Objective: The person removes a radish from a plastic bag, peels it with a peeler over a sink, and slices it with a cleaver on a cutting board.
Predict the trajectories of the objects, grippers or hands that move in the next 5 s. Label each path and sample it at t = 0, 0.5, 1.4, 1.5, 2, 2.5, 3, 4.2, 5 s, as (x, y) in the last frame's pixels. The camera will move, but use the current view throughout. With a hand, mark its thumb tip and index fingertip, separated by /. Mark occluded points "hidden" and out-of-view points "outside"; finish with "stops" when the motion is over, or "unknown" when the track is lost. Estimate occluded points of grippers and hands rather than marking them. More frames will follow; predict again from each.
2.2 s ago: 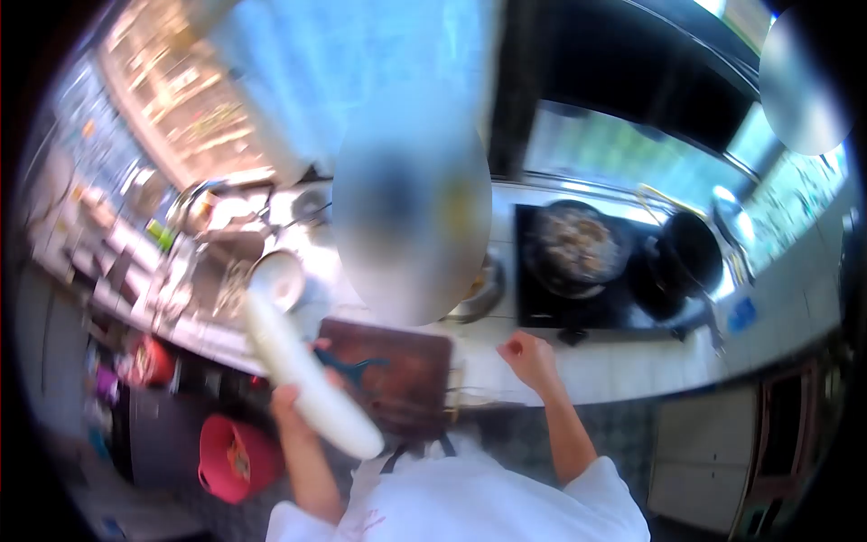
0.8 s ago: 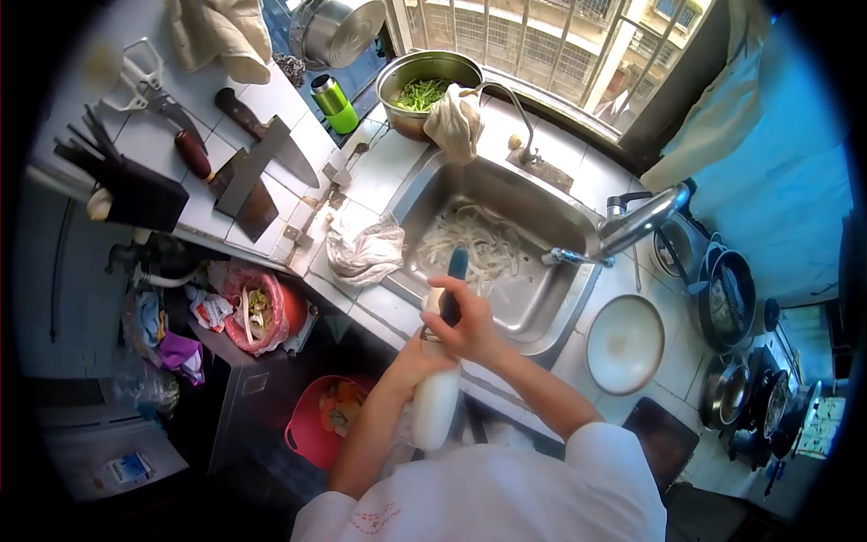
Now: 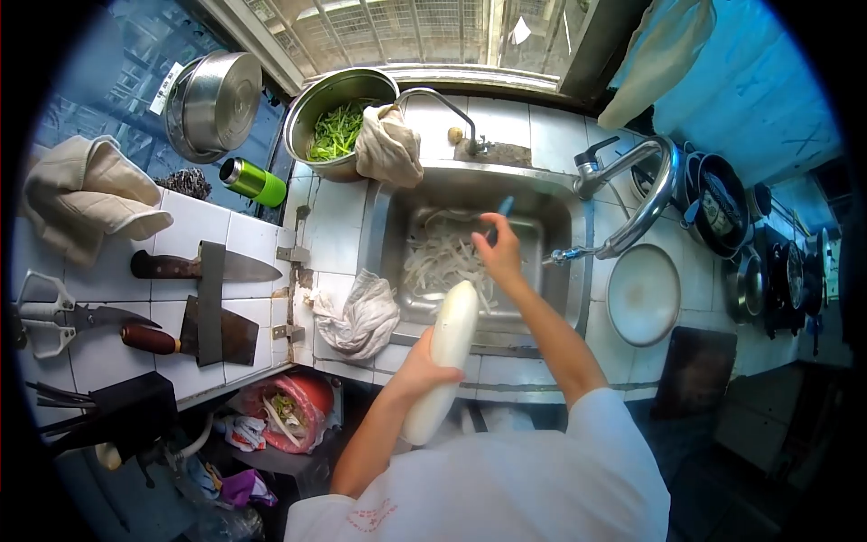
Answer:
long white radish: (443, 360) (435, 353) (448, 354) (441, 354) (442, 361) (438, 362) (404, 341) (337, 372) (339, 376)
cleaver with a wooden handle: (201, 336) (201, 336) (201, 336) (201, 336) (201, 336) (201, 336) (201, 336) (191, 311) (85, 298)
left hand: (462, 371)/(454, 330) (454, 366)/(440, 318) (463, 372)/(448, 322) (462, 365)/(447, 327) (458, 369)/(452, 334) (442, 357)/(458, 339) (382, 324)/(456, 313) (302, 355)/(335, 340) (305, 351)/(341, 345)
right hand: (472, 240)/(480, 222) (474, 239)/(479, 225) (471, 252)/(479, 239) (483, 245)/(493, 233) (463, 253)/(475, 238) (463, 255)/(476, 241) (496, 275)/(489, 252) (159, 354)/(153, 328) (44, 361)/(40, 327)

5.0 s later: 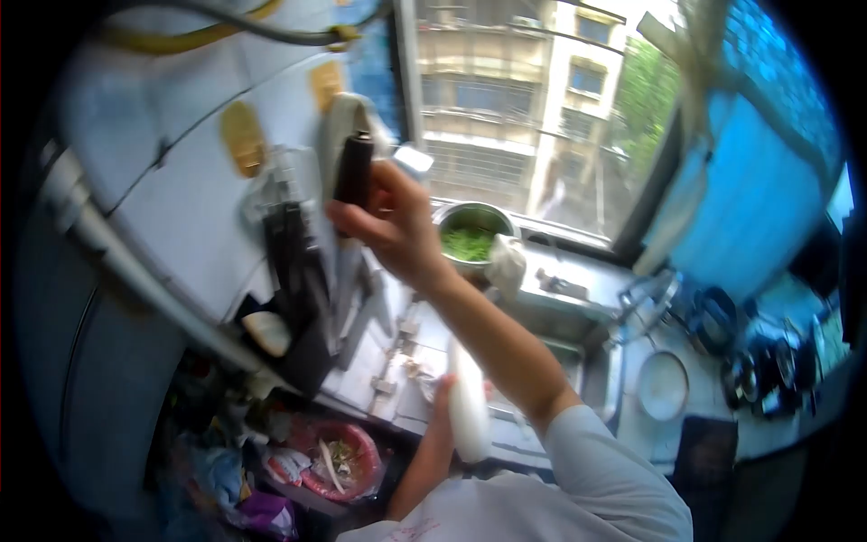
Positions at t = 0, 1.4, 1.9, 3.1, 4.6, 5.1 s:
long white radish: (469, 401) (675, 420) (661, 427) (556, 403) (608, 408) (636, 417)
blue peeler: hidden (708, 422) (705, 424) hidden (648, 384) (677, 391)
cleaver with a wooden handle: (349, 224) (707, 445) (706, 437) (589, 370) (718, 425) (707, 434)
left hand: (449, 376)/(476, 378) (683, 417)/(671, 401) (667, 443)/(656, 423) (559, 427)/(559, 394) (602, 437)/(614, 410) (627, 440)/(639, 416)
right hand: (330, 207)/(343, 188) (723, 485)/(718, 479) (705, 467)/(712, 456) (622, 398)/(619, 398) (701, 455)/(713, 448) (692, 416)/(696, 410)

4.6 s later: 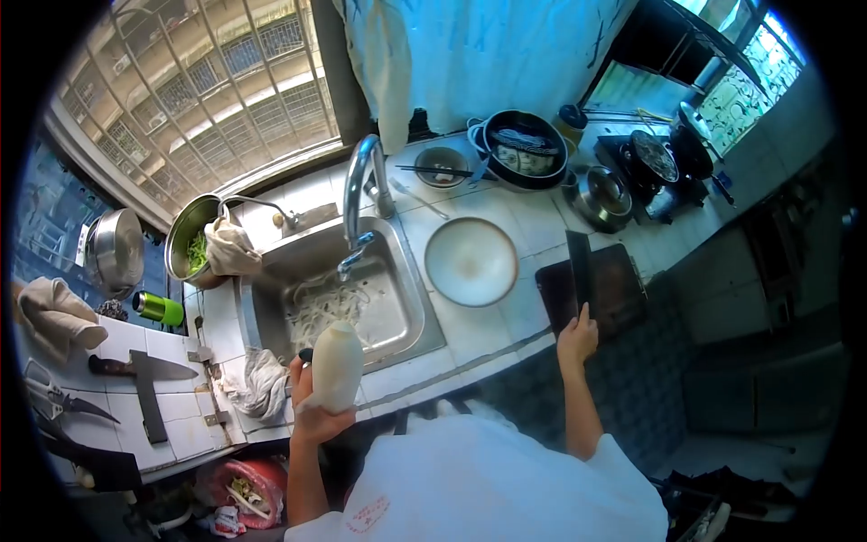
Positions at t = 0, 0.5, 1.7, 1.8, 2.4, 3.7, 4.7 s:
long white radish: (335, 370) (384, 360) (289, 422) (291, 418) (275, 371) (415, 355) (335, 356)
blue peeler: (306, 355) (351, 349) (254, 381) (253, 377) (270, 341) (496, 327) (496, 327)
cleaver with a wooden handle: (581, 274) (578, 282) (578, 282) (578, 282) (578, 282) (578, 268) (358, 387)
left hand: (351, 403)/(342, 370) (390, 391)/(385, 359) (289, 409)/(269, 395) (280, 403)/(268, 394) (292, 404)/(277, 365) (416, 347)/(411, 334) (331, 370)/(337, 354)
right hand: (575, 319)/(587, 304) (523, 288)/(526, 276) (263, 302)/(258, 328) (281, 311)/(287, 292) (296, 358)/(294, 348) (574, 302)/(588, 273) (414, 388)/(388, 357)

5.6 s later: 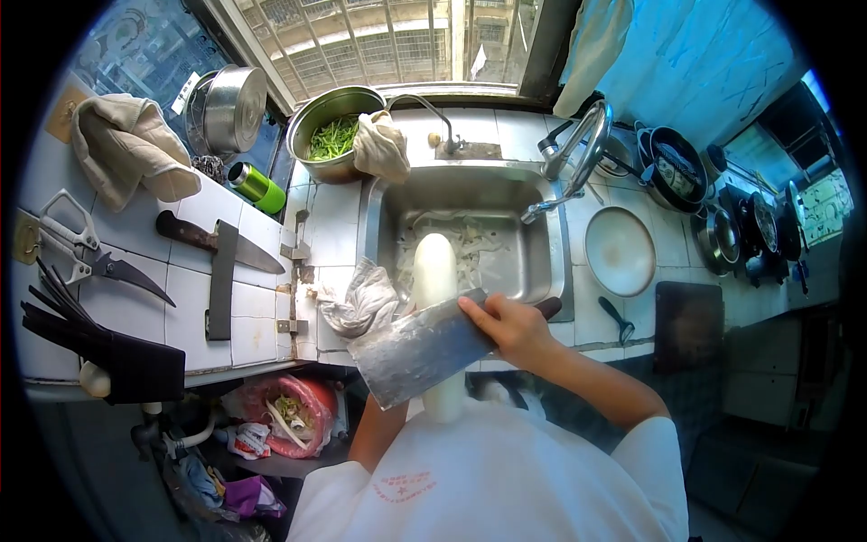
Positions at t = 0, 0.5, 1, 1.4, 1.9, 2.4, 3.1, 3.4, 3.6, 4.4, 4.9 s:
long white radish: (438, 305) (434, 349) (430, 339) (432, 339) (439, 353) (440, 345) (446, 315) (444, 311) (440, 303) (549, 301) (708, 306)
cleaver with a wooden handle: (431, 346) (444, 327) (465, 294) (477, 273) (459, 307) (480, 285) (511, 260) (511, 263) (516, 265) (630, 295) (729, 323)
left hand: (414, 320)/(412, 297) (424, 329)/(425, 306) (430, 339)/(436, 308) (433, 350)/(448, 315) (438, 357)/(439, 328) (445, 367)/(451, 326) (447, 357)/(458, 314) (442, 319)/(463, 295) (421, 279)/(455, 276) (534, 282)/(555, 268) (717, 314)/(706, 292)
right hand: (490, 329)/(466, 300) (503, 314)/(478, 287) (511, 294)/(495, 267) (518, 295)/(504, 269) (507, 300)/(488, 272) (523, 295)/(507, 266) (518, 302)/(528, 302) (518, 309)/(523, 298) (520, 308)/(527, 307) (650, 306)/(653, 271) (725, 351)/(731, 335)

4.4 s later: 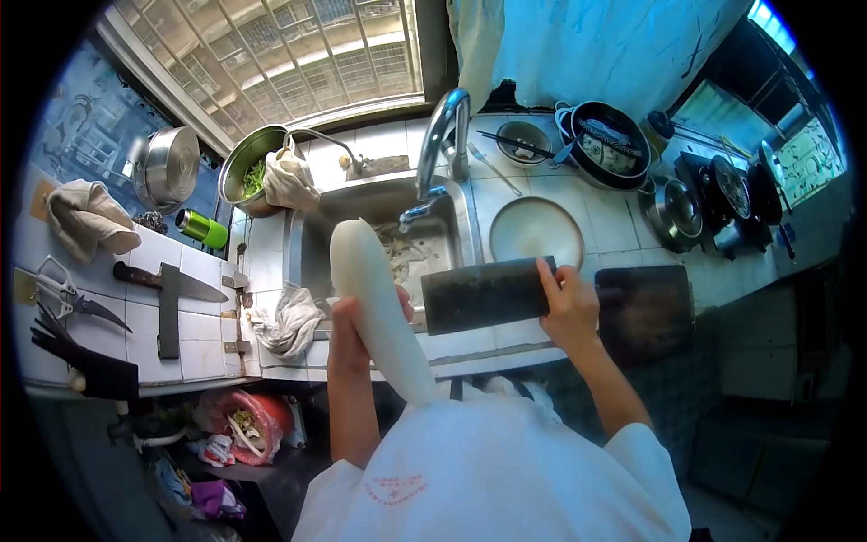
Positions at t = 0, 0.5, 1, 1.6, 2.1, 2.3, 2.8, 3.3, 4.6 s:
long white radish: (379, 310) (631, 294) (655, 309) (659, 307) (659, 309) (660, 308) (658, 309) (663, 313) (660, 332)
cleaver with a wooden handle: (493, 294) (677, 310) (697, 340) (693, 293) (689, 299) (674, 321) (692, 312) (685, 295) (655, 309)
left hand: (348, 293)/(395, 276) (645, 302)/(631, 278) (668, 323)/(668, 295) (664, 318)/(664, 283) (643, 346)/(650, 309) (641, 347)/(648, 312) (639, 349)/(645, 314) (667, 356)/(650, 341) (653, 328)/(645, 326)
right hand: (551, 302)/(538, 263) (688, 339)/(694, 320) (692, 364)/(685, 370) (702, 319)/(697, 324) (704, 325)/(696, 324) (692, 340)/(685, 340) (702, 341)/(697, 339) (691, 327)/(686, 331) (695, 322)/(683, 308)

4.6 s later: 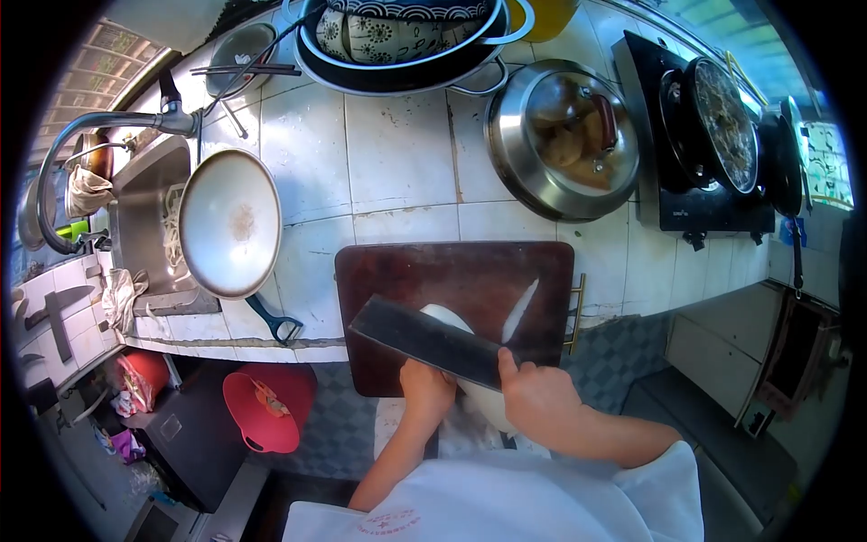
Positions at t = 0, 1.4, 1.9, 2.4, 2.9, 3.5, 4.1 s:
long white radish: (467, 363) (474, 371) (462, 380) (457, 382) (448, 384) (444, 366) (423, 346)
cleaver with a wooden handle: (433, 341) (428, 322) (426, 353) (399, 323) (386, 315) (434, 314) (409, 373)
left hand: (451, 357)/(442, 344) (461, 348)/(412, 332) (456, 359)/(413, 341) (439, 362)/(399, 338) (436, 367)/(392, 342) (446, 360)/(384, 324) (445, 380)/(431, 363)
right hand: (518, 391)/(509, 351) (508, 364)/(504, 350) (512, 393)/(503, 360) (483, 366)/(481, 359) (462, 359)/(460, 353) (502, 364)/(499, 352) (490, 419)/(485, 375)

